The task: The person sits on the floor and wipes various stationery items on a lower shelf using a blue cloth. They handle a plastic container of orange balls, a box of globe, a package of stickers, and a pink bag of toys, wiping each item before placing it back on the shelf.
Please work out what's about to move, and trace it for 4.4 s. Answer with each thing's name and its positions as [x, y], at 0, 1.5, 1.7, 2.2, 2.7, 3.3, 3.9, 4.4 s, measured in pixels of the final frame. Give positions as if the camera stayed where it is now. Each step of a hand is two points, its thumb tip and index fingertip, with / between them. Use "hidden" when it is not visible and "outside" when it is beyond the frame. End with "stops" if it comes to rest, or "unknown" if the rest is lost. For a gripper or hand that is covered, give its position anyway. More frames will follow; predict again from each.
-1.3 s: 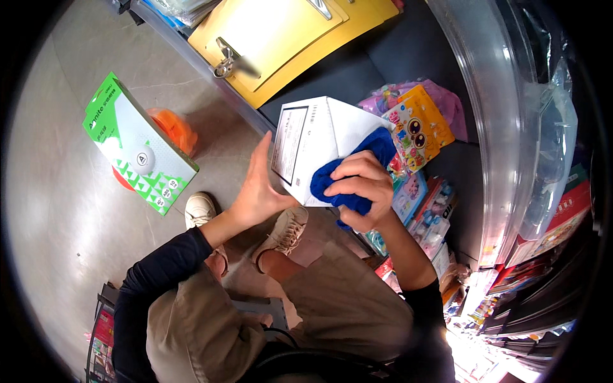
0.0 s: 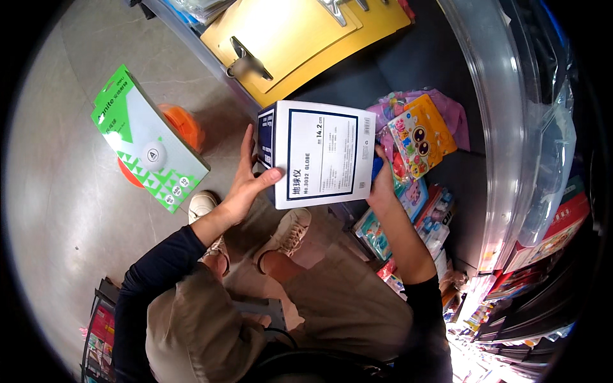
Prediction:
blue and white globe box: [316, 153] [343, 164] [342, 185] [323, 216] [312, 225] [249, 187] [243, 179] [243, 179]
blue cloth: [376, 168] [409, 164] [406, 170] [316, 187] [321, 196] [371, 71] [315, 97] [306, 122]
left hand: [278, 169]/[252, 128] [327, 229]/[313, 146] [320, 242]/[348, 185] [311, 248]/[328, 240] [290, 262]/[315, 252] [247, 233]/[247, 182] [281, 219]/[292, 181] [307, 196]/[311, 151]
right hand: [375, 144]/[362, 141] [416, 166]/[412, 158] [415, 165]/[409, 157] [315, 191]/[304, 177] [325, 209]/[317, 196] [380, 61]/[385, 61] [332, 105]/[340, 94] [325, 121]/[341, 122]

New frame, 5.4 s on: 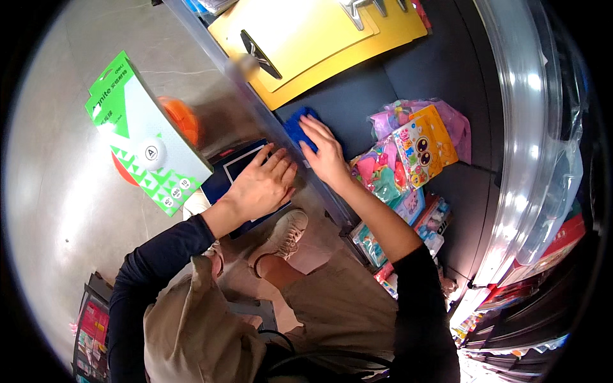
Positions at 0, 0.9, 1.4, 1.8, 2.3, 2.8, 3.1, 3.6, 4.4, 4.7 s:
blue cloth: [302, 126] [321, 167] [344, 209] [350, 194] [368, 225] hidden hidden hidden [414, 246] [339, 290]
balloon pack with cartoon eyes: [391, 163] [391, 163] [391, 163] [391, 163] [396, 162] [402, 230] [378, 376] [352, 340] [339, 301] [375, 318]
left hand: [292, 189]/[292, 165] [280, 196]/[277, 174] [278, 203]/[272, 175] [276, 202]/[272, 169] [288, 262]/[284, 231] [360, 365]/[370, 304] outside/[351, 327] [289, 331]/[306, 310] [308, 294]/[312, 272] [318, 314]/[330, 300]
right hand: [304, 143]/[303, 122] [331, 175]/[335, 157] [362, 215]/[367, 198] [352, 204]/[365, 191] [407, 172]/[411, 172] [436, 225]/[428, 211] [442, 333]/[431, 310] [410, 202]/[390, 195] [439, 296]/[438, 282] [320, 368]/[343, 365]

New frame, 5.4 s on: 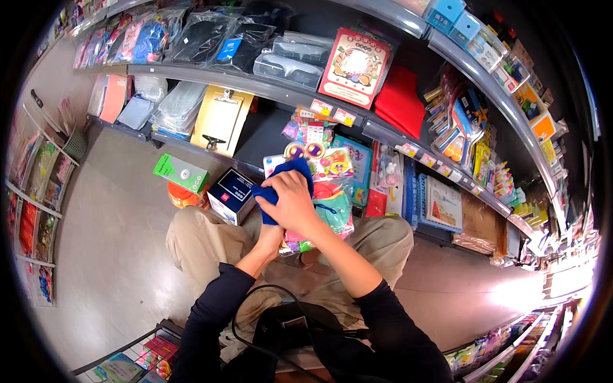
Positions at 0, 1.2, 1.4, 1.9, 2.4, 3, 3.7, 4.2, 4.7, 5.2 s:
blue cloth: [285, 184] [322, 231] [334, 203] [331, 210] [272, 155] [239, 162] [296, 189] [251, 157] [293, 162] [343, 168]
balloon pack with cartoon eyes: [314, 196] [336, 194] [351, 168] stops
balloon pack with orange header: [312, 129] [312, 129] [312, 129] [312, 129] [312, 129] [312, 129] [316, 126] [304, 134] [296, 184] [316, 174]
left hand: [291, 210]/[283, 195] [326, 188]/[318, 178] [336, 175]/[321, 159] [339, 196]/[328, 192] [281, 167]/[269, 152] [246, 146]/[243, 151] [290, 186]/[275, 176] [242, 154]/[252, 140] [273, 168]/[285, 171] [288, 167]/[301, 163]
right hand: [262, 198]/[269, 184] [342, 206]/[337, 204] [353, 183]/[350, 181] [349, 192]/[344, 195] [250, 237]/[260, 230] [250, 285]/[242, 291] [328, 132]/[340, 133] [312, 137]/[313, 137] [315, 179]/[317, 160] [329, 172]/[304, 168]

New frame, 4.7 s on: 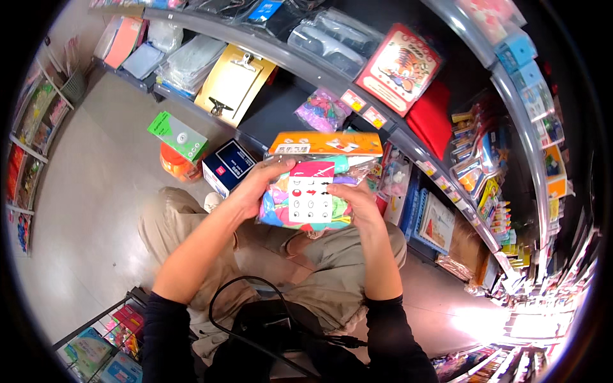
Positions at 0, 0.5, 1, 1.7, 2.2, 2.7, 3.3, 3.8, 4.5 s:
blue cloth: [312, 144] [367, 170] [415, 195] [394, 175] [344, 179] [376, 206] [324, 210] [378, 187] [381, 177]
balloon pack with orange header: [314, 184] [339, 179] [320, 159] [322, 167] [311, 154] [334, 166] [335, 162] [333, 170] [317, 162]
left hand: [291, 158]/[301, 164] [309, 162]/[323, 160] [305, 167]/[312, 143] [292, 176]/[300, 166] [289, 164]/[300, 137] [302, 166]/[308, 154] [310, 155]/[333, 159] [305, 172]/[323, 163] [283, 156]/[297, 142]
right hand: [333, 181]/[337, 159] [349, 175]/[323, 165] [413, 201]/[409, 185] [403, 172]/[408, 161] [343, 193]/[355, 175] [365, 192]/[374, 180] [297, 226]/[312, 199] [372, 188]/[381, 183] [381, 178]/[387, 167]

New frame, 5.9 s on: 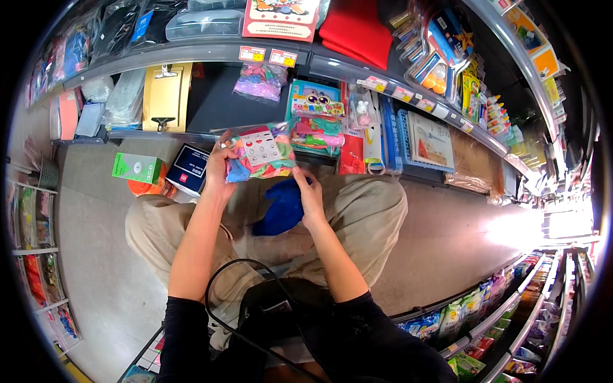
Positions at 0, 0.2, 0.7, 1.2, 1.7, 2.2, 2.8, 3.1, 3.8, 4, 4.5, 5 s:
blue cloth: [282, 207] [292, 192] [320, 170] [276, 148] [254, 117] [241, 117] hidden hidden [211, 145] [242, 116] [272, 172] [297, 184]
balloon pack with orange header: [259, 151] [289, 140] [323, 130] [330, 130] stops
pink balloon bags: [261, 81] [261, 81] [261, 81] [261, 81] [275, 71] [270, 85] [231, 136] [206, 135] [226, 128] [206, 145] [225, 134] [223, 141]
left hand: [237, 155]/[231, 130] [271, 138]/[264, 108] [304, 140]/[299, 125] [255, 114]/[244, 114] [247, 107]/[239, 107] [219, 107]/[217, 112] [205, 140]/[213, 139] [187, 144]/[195, 138] [196, 148]/[206, 137] [171, 151]/[189, 147] [186, 146]/[218, 134] [181, 150]/[211, 133]
right hand: [292, 171]/[294, 168] [306, 159]/[300, 160] [335, 151]/[328, 151] [293, 123]/[281, 119] [282, 75]/[295, 70] [281, 67]/[282, 72] [244, 98]/[242, 115] [262, 131]/[264, 120] [200, 167]/[204, 149] [235, 117]/[251, 99] [222, 197]/[229, 181] [288, 184]/[299, 177]

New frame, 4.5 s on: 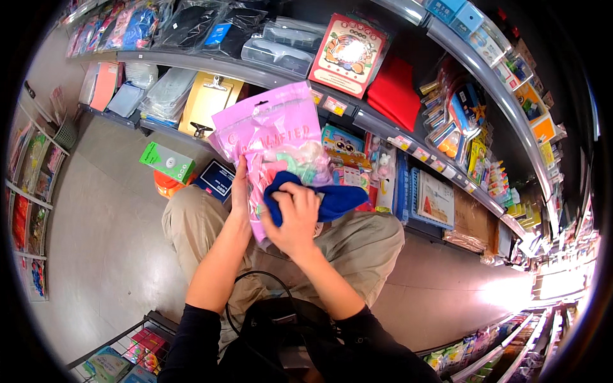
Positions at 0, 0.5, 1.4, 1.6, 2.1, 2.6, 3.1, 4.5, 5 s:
blue cloth: [311, 198] [332, 211] hidden hidden [303, 168] [319, 196] [334, 222] [293, 218] [284, 224]
pink balloon bags: [278, 156] [275, 161] [281, 166] [282, 169] [301, 181] [299, 190] [285, 187] [278, 178] [284, 173]
left hand: [241, 155]/[272, 154] [236, 157]/[266, 151] [230, 155]/[252, 148] [236, 160]/[247, 153] [256, 170]/[272, 163] [256, 178]/[273, 169] [240, 163]/[248, 152] [267, 178]/[272, 169] [281, 184]/[280, 179]
right hand: [268, 207]/[280, 195] [331, 208]/[340, 204] [335, 200]/[326, 192] [342, 199]/[338, 197] [256, 161]/[261, 147] [325, 163]/[321, 161] [330, 226]/[315, 195] [297, 176]/[292, 184] [284, 190]/[287, 198]

